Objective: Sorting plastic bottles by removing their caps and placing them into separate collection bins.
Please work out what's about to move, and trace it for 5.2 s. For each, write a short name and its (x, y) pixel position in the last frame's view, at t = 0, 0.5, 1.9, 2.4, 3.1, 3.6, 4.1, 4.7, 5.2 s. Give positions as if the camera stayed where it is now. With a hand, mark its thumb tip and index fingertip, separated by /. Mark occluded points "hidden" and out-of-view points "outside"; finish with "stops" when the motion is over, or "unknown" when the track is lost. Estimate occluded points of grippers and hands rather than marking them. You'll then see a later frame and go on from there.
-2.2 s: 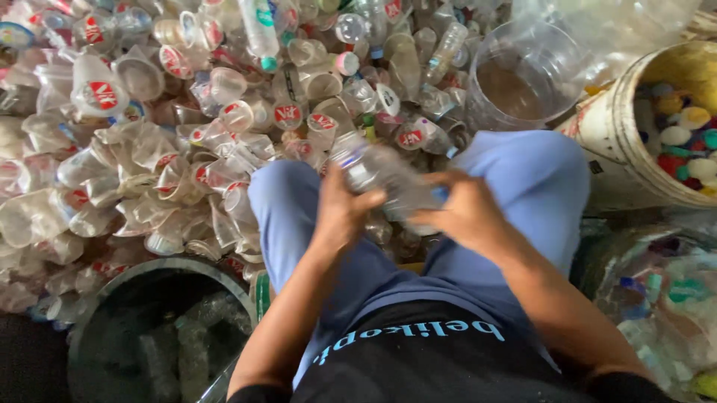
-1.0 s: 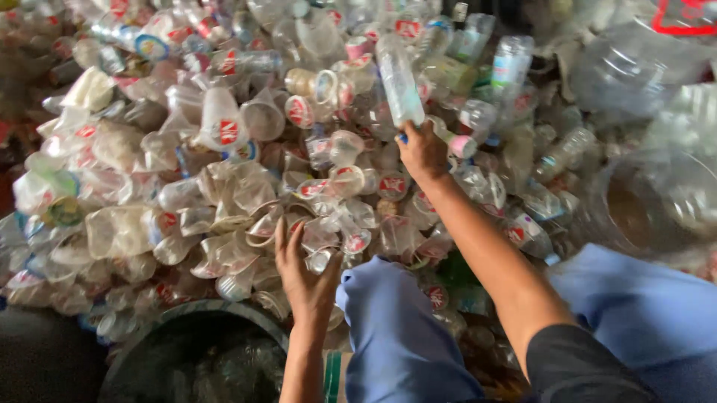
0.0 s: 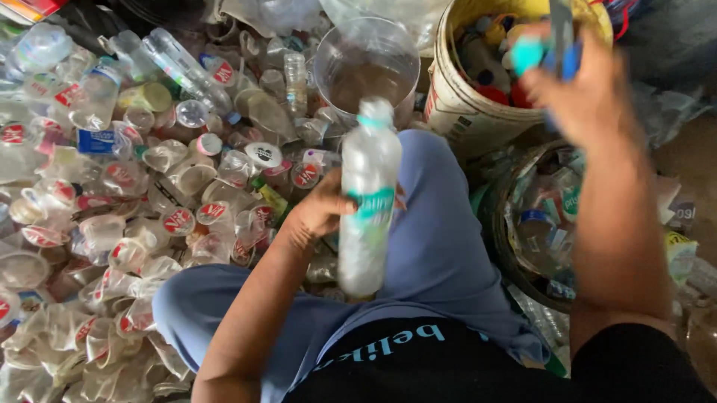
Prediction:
blue utility knife: (563, 50) (372, 161) (608, 156) outside (440, 209) outside (157, 162) (302, 119) (384, 143)
tall clear bottle with teal neck ring: (367, 201) (338, 161) (520, 147) (525, 155) (358, 145) outside hidden hidden hidden
teal Pristine label: (370, 206) (350, 172) (578, 144) (675, 177) hidden hidden hidden hidden hidden
short clear bottle with blue neck ring: (190, 114) (190, 114) (190, 114) (190, 114) (190, 114) (190, 114) (190, 114) (250, 116) (340, 155)
light blue bottle cap: hidden hidden hidden hidden hidden hidden hidden (207, 117) (352, 138)
small Le Minerale label: hidden hidden hidden hidden hidden hidden hidden (270, 116) (318, 138)
left hand: (356, 216)/(392, 175) (308, 168)/(318, 129) (522, 167)/(491, 131) (486, 194)/(522, 163) (388, 220)/(371, 161) outside outside (214, 180)/(193, 171) (358, 172)/(320, 136)
right hand: (514, 76)/(530, 41) (368, 173)/(359, 125) (560, 164)/(567, 163) outside (412, 251)/(419, 193) outside (160, 168)/(138, 161) (275, 110)/(295, 115) (362, 148)/(362, 117)

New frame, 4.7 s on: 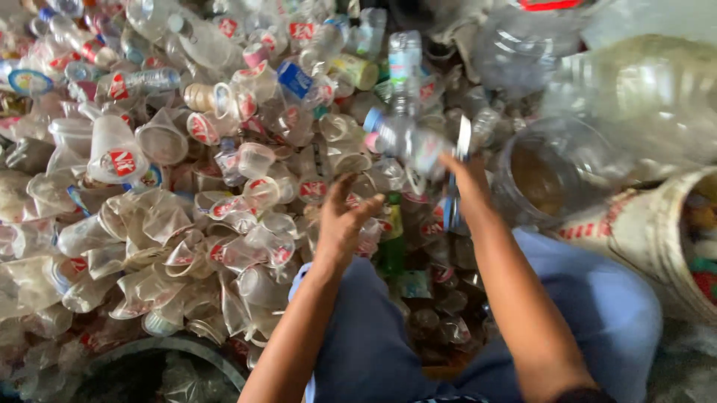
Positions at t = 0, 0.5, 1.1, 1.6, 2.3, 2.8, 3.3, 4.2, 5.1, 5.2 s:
blue utility knife: (456, 174) (580, 272) outside (685, 311) (618, 294) (655, 307) outside hidden (413, 92) (423, 86)
short clear bottle with blue neck ring: (410, 141) (536, 258) (706, 357) (678, 253) (619, 251) (657, 277) (617, 235) outside hidden hidden
light blue bottle cap: (373, 120) (543, 245) outside hidden hidden hidden hidden hidden hidden hidden
small Le Minerale label: (428, 152) (489, 213) (645, 370) (639, 287) (574, 285) (596, 294) (698, 387) hidden hidden hidden
left hand: (386, 200)/(359, 173) (516, 272)/(514, 224) (699, 341)/outside (658, 219)/(657, 198) (588, 204)/(588, 182) (610, 208)/(649, 213) (561, 185)/(585, 179) outside (223, 292)/(191, 278) (253, 252)/(221, 233)
right hand: (441, 153)/(448, 164) (555, 263)/(570, 235) outside (678, 316)/(715, 278) (605, 317)/(613, 275) (631, 299)/(631, 295) outside outside (386, 100)/(413, 86) (399, 93)/(433, 77)

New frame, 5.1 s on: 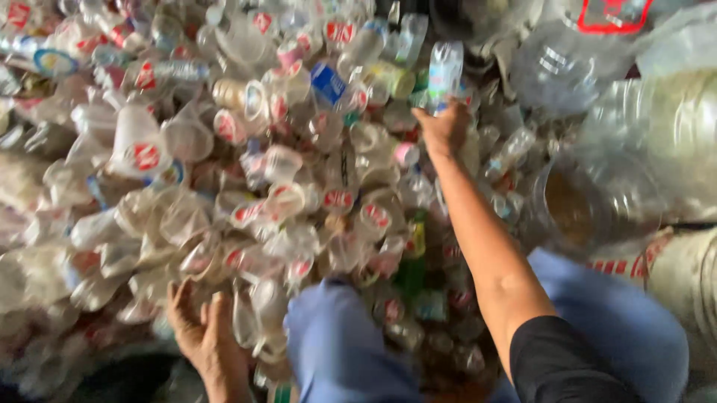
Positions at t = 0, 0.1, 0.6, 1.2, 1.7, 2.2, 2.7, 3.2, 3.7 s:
blue utility knife: (441, 109) (451, 103) (491, 170) (674, 324) outside (617, 333) (660, 366) outside outside
tall Le Minerale bottle: (445, 76) (444, 77) (469, 128) (638, 353) outside outside outside outside outside
light blue bottle cap: hidden hidden (480, 187) outside outside hidden hidden hidden hidden
left hand: (220, 304)/(189, 284) (255, 264)/(225, 241) (428, 222)/(428, 153) (575, 332)/(604, 282) outside/(716, 342) (688, 286)/(660, 227) (660, 278)/(652, 257) outside outside
right hand: (412, 114)/(441, 102) (425, 107)/(463, 94) (476, 114)/(465, 123) (643, 316)/(647, 308) outside (596, 358)/(634, 328) (614, 372)/(654, 355) outside outside

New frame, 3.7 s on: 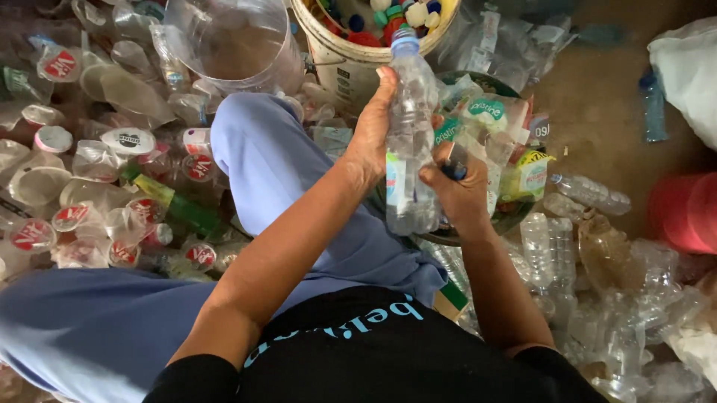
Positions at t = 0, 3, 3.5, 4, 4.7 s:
blue utility knife: (454, 163) hidden hidden outside outside
left hand: (383, 66)/(423, 84) outside outside (28, 171)/outside outside

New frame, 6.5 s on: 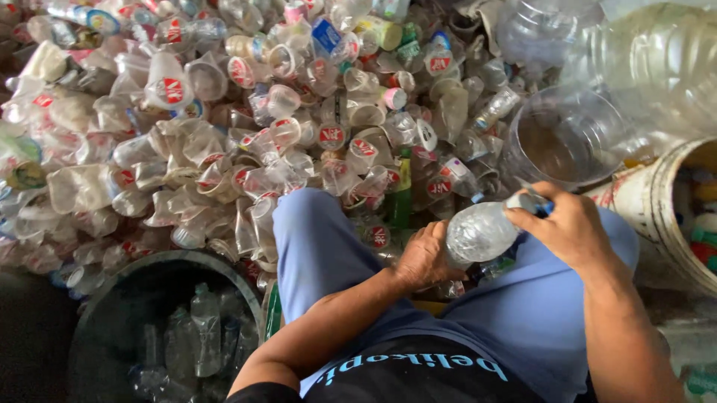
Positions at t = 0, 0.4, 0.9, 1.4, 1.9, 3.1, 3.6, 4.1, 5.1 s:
blue utility knife: (538, 201) (548, 173) (523, 133) (508, 107) (497, 90) (480, 171) (507, 198) (700, 242) (634, 377)
large cloudy bottle with white cap: (482, 232) (482, 199) (514, 151) (539, 113) (559, 82) hidden hidden hidden hidden
small clear Prima bottle: (496, 110) (496, 110) (496, 110) (496, 110) (481, 117) (445, 176) (470, 216) (527, 251) (530, 230)
small blue bottle cap: hidden hidden hidden hidden hidden (481, 192) (487, 204) (654, 226) hidden
blue Prima label: hidden hidden hidden hidden hidden (437, 178) (444, 215) (508, 247) (507, 220)
left hand: (459, 276)/(449, 225) (449, 265)/(439, 218) (451, 257)/(443, 217) (445, 249)/(432, 209) (445, 247)/(436, 206) (427, 189)/(435, 145) (444, 248)/(431, 207) (483, 230)/(521, 247) (486, 178)/(517, 201)
right hand: (512, 217)/(524, 199) (521, 170)/(538, 162) unknown

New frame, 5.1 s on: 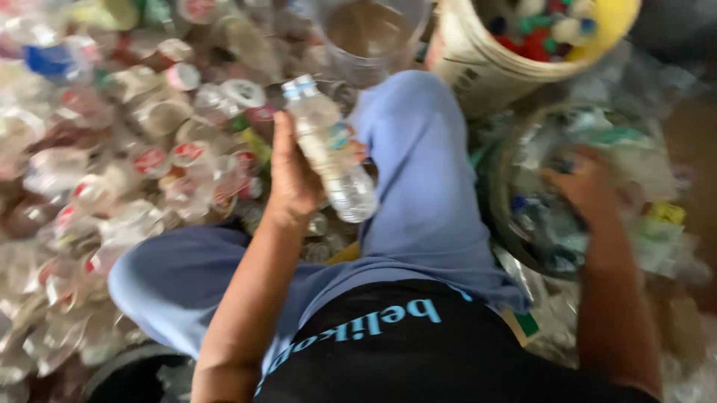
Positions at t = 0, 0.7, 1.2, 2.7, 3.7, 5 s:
blue utility knife: (560, 167) (310, 162) (331, 184) (352, 128) (681, 210) outside
small clear Prima bottle: (330, 149) (281, 166) (285, 168) (310, 182) (412, 140) outside
blue Prima label: (334, 138) (295, 165) (295, 158) (317, 161) (668, 148) hidden
left hand: (275, 114)/(332, 109) (226, 131)/(274, 109) (213, 126)/(274, 117) (231, 125)/(307, 116) (386, 199)/(420, 170) outside
right hand: (547, 174)/(561, 157) (322, 181)/(300, 135) (345, 207)/(308, 162) (329, 143)/(335, 152) (678, 148)/(686, 147) outside

